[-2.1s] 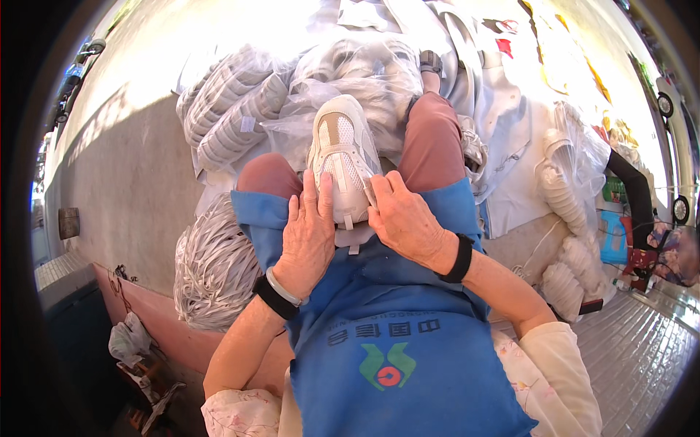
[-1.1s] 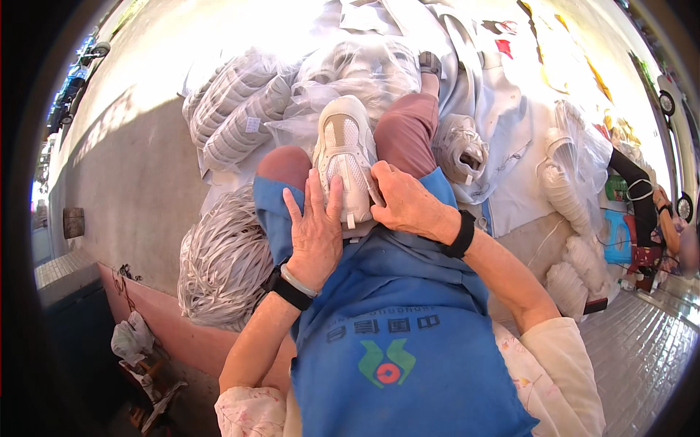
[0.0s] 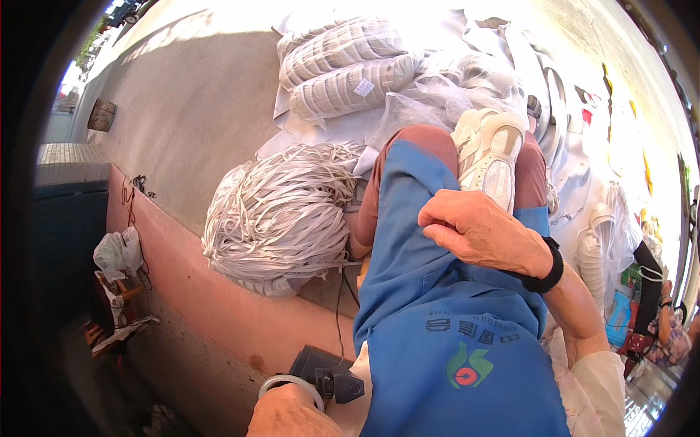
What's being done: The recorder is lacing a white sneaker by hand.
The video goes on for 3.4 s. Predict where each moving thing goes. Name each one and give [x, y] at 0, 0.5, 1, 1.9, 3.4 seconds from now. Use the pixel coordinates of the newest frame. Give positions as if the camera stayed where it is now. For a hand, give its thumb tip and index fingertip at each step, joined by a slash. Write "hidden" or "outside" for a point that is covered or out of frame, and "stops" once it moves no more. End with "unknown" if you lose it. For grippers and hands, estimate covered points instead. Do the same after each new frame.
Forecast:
large bundle of white shoelaces: [284, 213] [289, 212] [274, 207] [359, 200] [378, 221]
left hand: outside [246, 235]/[223, 253] [249, 232]/[252, 202] [405, 242]/[364, 201] [399, 264]/[412, 216]
right hand: [432, 234]/[435, 230] [443, 239]/[439, 233] [394, 221]/[392, 217] [434, 271]/[428, 260] [457, 241]/[451, 231]

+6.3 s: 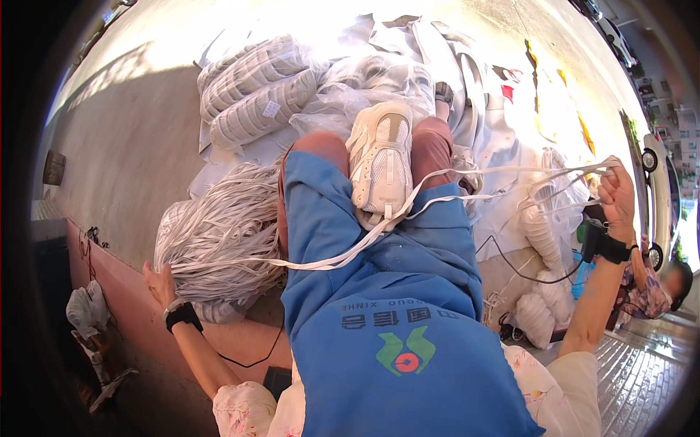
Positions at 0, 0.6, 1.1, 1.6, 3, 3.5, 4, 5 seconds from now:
single flat white shoelace: [437, 175] [371, 237] [440, 133] [591, 134] [626, 294] [472, 215] [437, 220] [501, 176]
small bunch of white shoelaces: [377, 232] [409, 222] [485, 144] [584, 139] [611, 300] [424, 236] [494, 234] [446, 240]
left hand: [167, 258]/[153, 255] [300, 271]/[293, 269] [168, 251]/[171, 258] [142, 267]/[148, 269] unknown
right hand: [620, 173]/[616, 170] [358, 253]/[359, 242] [592, 103]/[582, 105] [612, 107]/[603, 118] [625, 345]/[622, 331] [556, 205]/[544, 196] [439, 209]/[409, 203] [571, 153]/[554, 145]

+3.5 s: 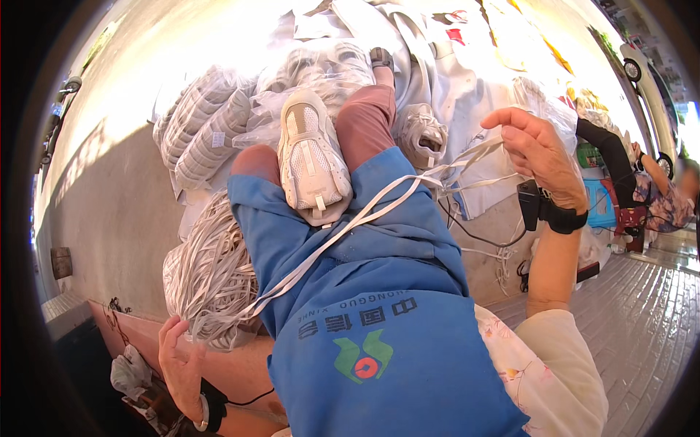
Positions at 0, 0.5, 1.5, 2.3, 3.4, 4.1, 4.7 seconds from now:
single flat white shoelace: [405, 180] [339, 205] [417, 128] [401, 153] [441, 99] [371, 203] [328, 106]
small bunch of white shoelaces: [361, 219] [347, 212] [341, 227] [343, 233] [461, 239] stops
left hand: [197, 345]/[185, 326] [332, 218]/[320, 167] [282, 284]/[304, 296] [261, 242]/[253, 233] [136, 229]/[153, 253] [124, 199]/[133, 227] [146, 218]/[157, 223]
right hand: [503, 136]/[487, 131] [333, 193]/[305, 198] [494, 68]/[469, 67] [510, 125]/[503, 122] [523, 69]/[511, 69] [362, 204]/[365, 219] [384, 46]/[369, 64]

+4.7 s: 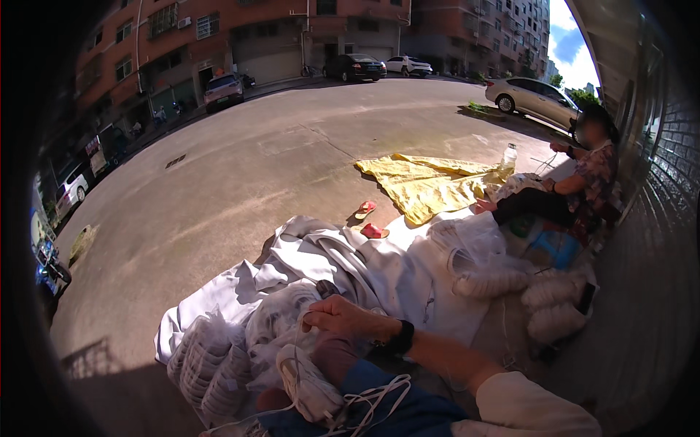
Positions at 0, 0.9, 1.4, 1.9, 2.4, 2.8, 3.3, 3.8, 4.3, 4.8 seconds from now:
single flat white shoelace: [297, 361] [286, 372] [300, 383] [271, 383] [245, 369] [226, 354] [321, 363] [301, 353] [328, 368] [309, 385]
left hand: [204, 436]/outside [240, 271]/[254, 285] [232, 416]/[232, 414] outside outside unknown
right hand: [307, 320]/[306, 330] [323, 287]/[314, 308] [303, 336]/[297, 347] [284, 351]/[293, 368] [276, 310]/[284, 327] [251, 325]/[243, 349] [375, 351]/[377, 351] [331, 363]/[325, 362] [317, 345]/[323, 346] [323, 382]/[336, 382]

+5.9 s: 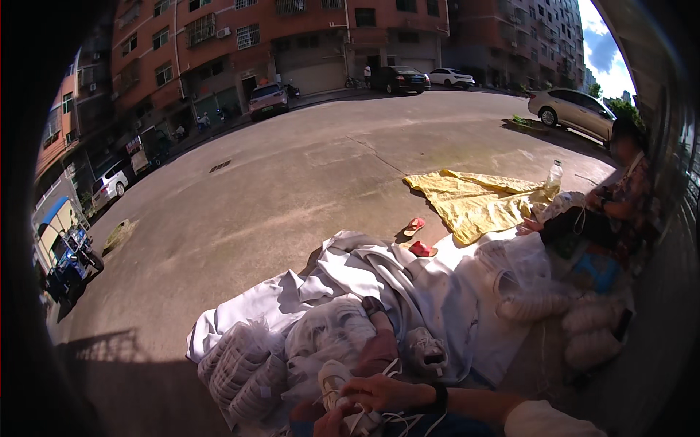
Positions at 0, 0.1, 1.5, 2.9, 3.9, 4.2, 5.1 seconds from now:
single flat white shoelace: [359, 415] [379, 377] [381, 378] [345, 396] [341, 396] [349, 396] [339, 404]
left hand: [334, 408]/[351, 410] [331, 407]/[345, 413] [360, 414]/[358, 413] [342, 403]/[338, 409] [339, 403]/[335, 400] [339, 401]/[336, 398] [302, 405]/[301, 397]
right hand: [353, 402]/[344, 396] [343, 411]/[335, 403] [354, 412]/[349, 411] [353, 393]/[354, 392] [348, 393]/[344, 390] [356, 398]/[352, 391] outside

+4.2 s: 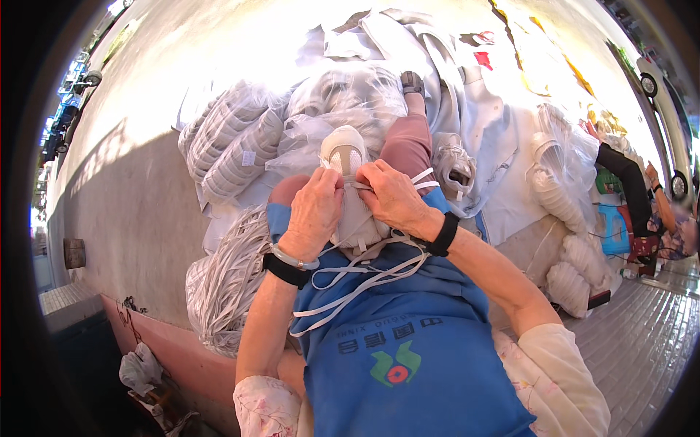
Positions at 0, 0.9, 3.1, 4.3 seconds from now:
single flat white shoelace: [355, 186] [345, 197] hidden [335, 233]
left hand: [340, 189]/[337, 184] [289, 187]/[290, 173] unknown
right hand: [364, 191]/[362, 180] [315, 275]/[312, 275] [389, 141]/[377, 142] [636, 148]/[626, 129]

